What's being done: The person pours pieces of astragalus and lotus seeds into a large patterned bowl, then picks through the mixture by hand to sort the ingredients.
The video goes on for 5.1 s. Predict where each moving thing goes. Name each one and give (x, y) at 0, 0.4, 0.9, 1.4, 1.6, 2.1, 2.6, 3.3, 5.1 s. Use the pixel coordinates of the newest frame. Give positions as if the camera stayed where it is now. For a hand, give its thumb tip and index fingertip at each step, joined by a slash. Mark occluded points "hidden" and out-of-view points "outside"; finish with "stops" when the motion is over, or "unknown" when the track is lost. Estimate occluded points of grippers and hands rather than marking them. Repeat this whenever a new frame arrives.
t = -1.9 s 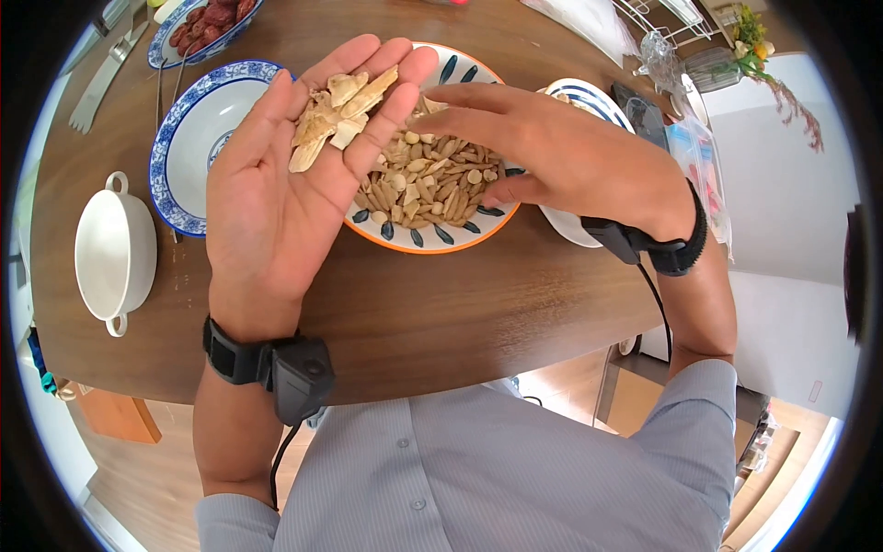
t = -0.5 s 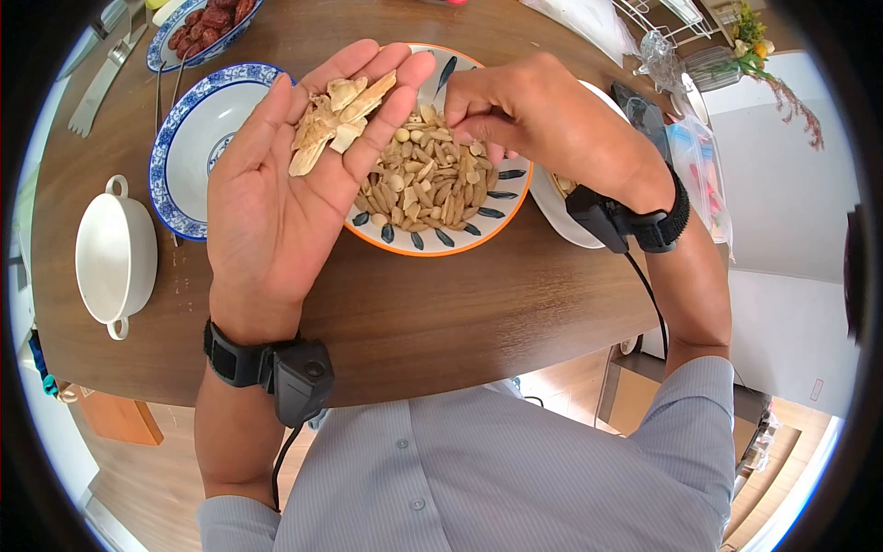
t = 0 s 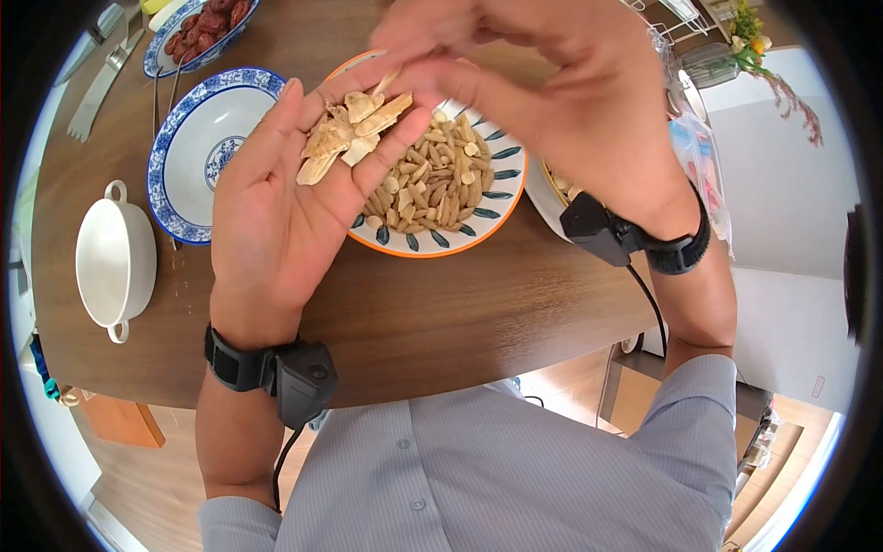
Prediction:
handful of astragalus slices: (345, 134) (337, 128) (314, 117) (318, 124) hidden hidden hidden hidden hidden
left hand: (289, 82)/(383, 62) (289, 87)/(375, 61) (255, 81)/(342, 41) (259, 86)/(347, 42) unknown
right hand: (433, 49)/(385, 26) (517, 69)/(494, 60) (421, 198)/(417, 187) (417, 192)/(395, 184) (418, 185)/(387, 172) (424, 169)/(414, 158) (428, 169)/(429, 161) (420, 192)/(426, 178) (415, 181)/(416, 173)

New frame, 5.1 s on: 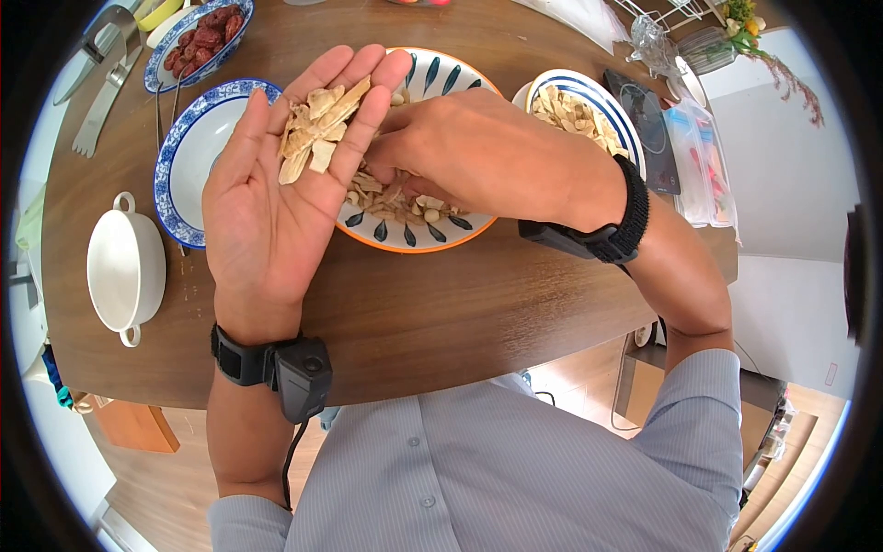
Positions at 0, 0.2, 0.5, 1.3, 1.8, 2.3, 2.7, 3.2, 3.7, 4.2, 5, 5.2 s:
handful of astragalus slices: hidden hidden (319, 128) (337, 135) (367, 140) (570, 112) (588, 108) hidden hidden hidden hidden hidden
right hand: (414, 179)/(415, 170) (422, 174)/(422, 170) (431, 168)/(435, 161) (428, 102)/(408, 77) (593, 66)/(588, 48) (688, 153)/(682, 141) (684, 167)/(683, 157) (658, 170)/(653, 153) (463, 190)/(396, 124) (437, 146)/(404, 124) (451, 132)/(419, 111) (437, 158)/(426, 123)

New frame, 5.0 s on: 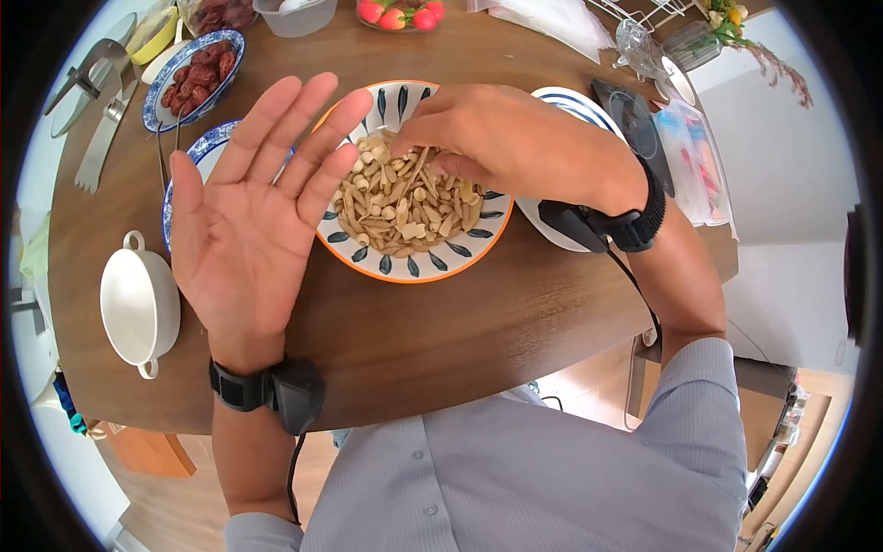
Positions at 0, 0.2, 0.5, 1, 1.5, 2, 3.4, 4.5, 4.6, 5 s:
handful of astragalus slices: hidden hidden hidden hidden hidden hidden (328, 184) (307, 179) (305, 178) hidden
right hand: (444, 163)/(412, 146) (433, 190)/(420, 157) (431, 172)/(419, 157) (432, 172)/(427, 161) (428, 185)/(418, 170) (410, 180)/(406, 177) (370, 158)/(328, 149) (426, 215)/(408, 204) (427, 212)/(412, 206) (440, 211)/(407, 200)

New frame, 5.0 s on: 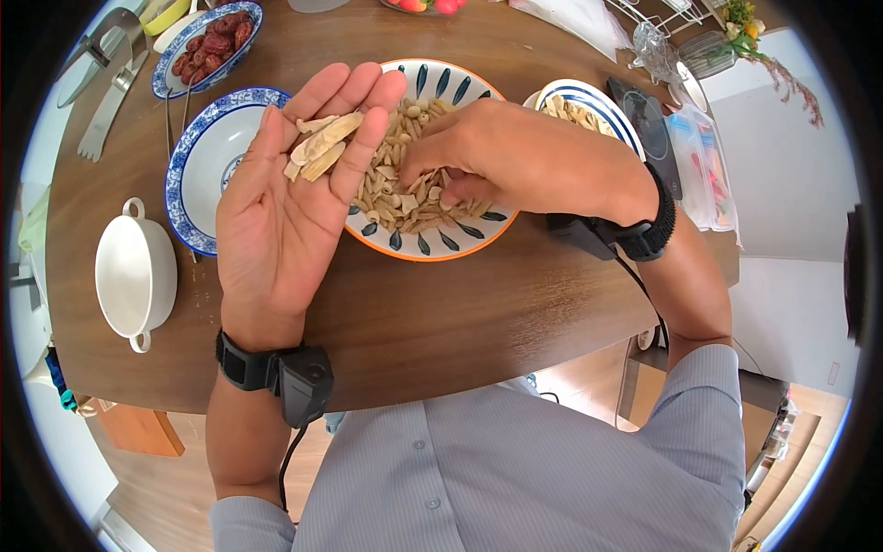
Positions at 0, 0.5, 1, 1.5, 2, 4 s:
right hand: (454, 191)/(421, 177) (452, 179)/(441, 176) (454, 146)/(449, 136) (412, 83)/(395, 65) (385, 119)/(352, 98) (465, 147)/(445, 141)

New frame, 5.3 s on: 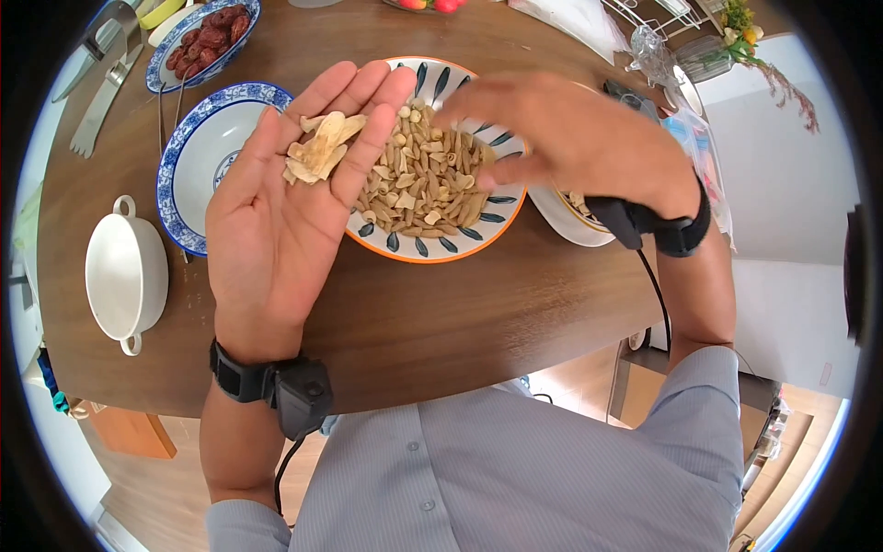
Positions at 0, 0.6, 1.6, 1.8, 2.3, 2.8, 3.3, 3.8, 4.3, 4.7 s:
handful of astragalus slices: (320, 146) hidden (324, 147) (330, 150) (345, 156) (282, 133) hidden hidden hidden hidden
right hand: (483, 162)/(458, 121) (480, 162)/(449, 132) (475, 139)/(443, 117) (465, 135)/(439, 114) (395, 95)/(397, 69) (426, 192)/(384, 118) (434, 189)/(395, 148) (415, 194)/(387, 174) (401, 183)/(391, 174) (396, 186)/(389, 177)

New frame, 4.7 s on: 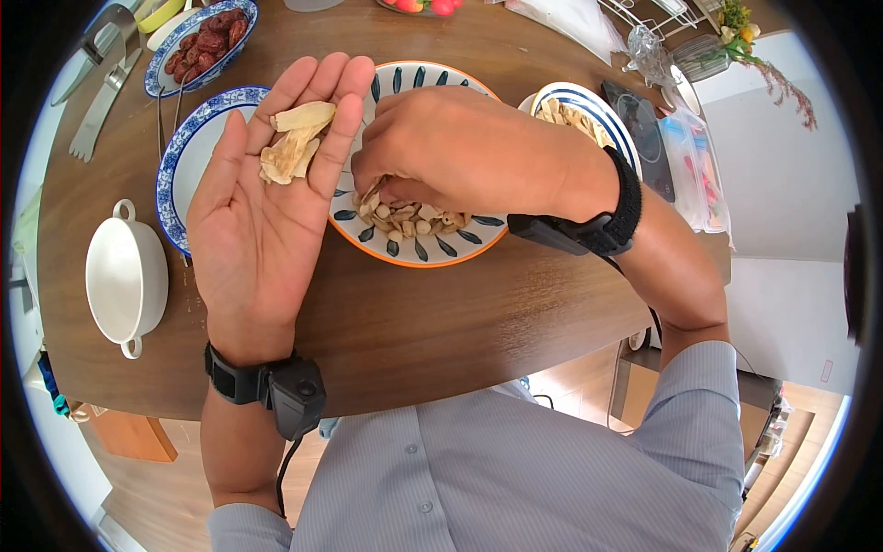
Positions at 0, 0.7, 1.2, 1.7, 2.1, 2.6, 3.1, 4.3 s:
handful of astragalus slices: hidden hidden hidden hidden (293, 140) (294, 140) (344, 167) (339, 155)
right hand: (393, 189)/(386, 180) (402, 167)/(394, 160) (400, 170)/(400, 163) (393, 182)/(386, 176) (398, 179)/(393, 170) (397, 151)/(384, 141) (381, 134)/(377, 111) (465, 69)/(446, 53)

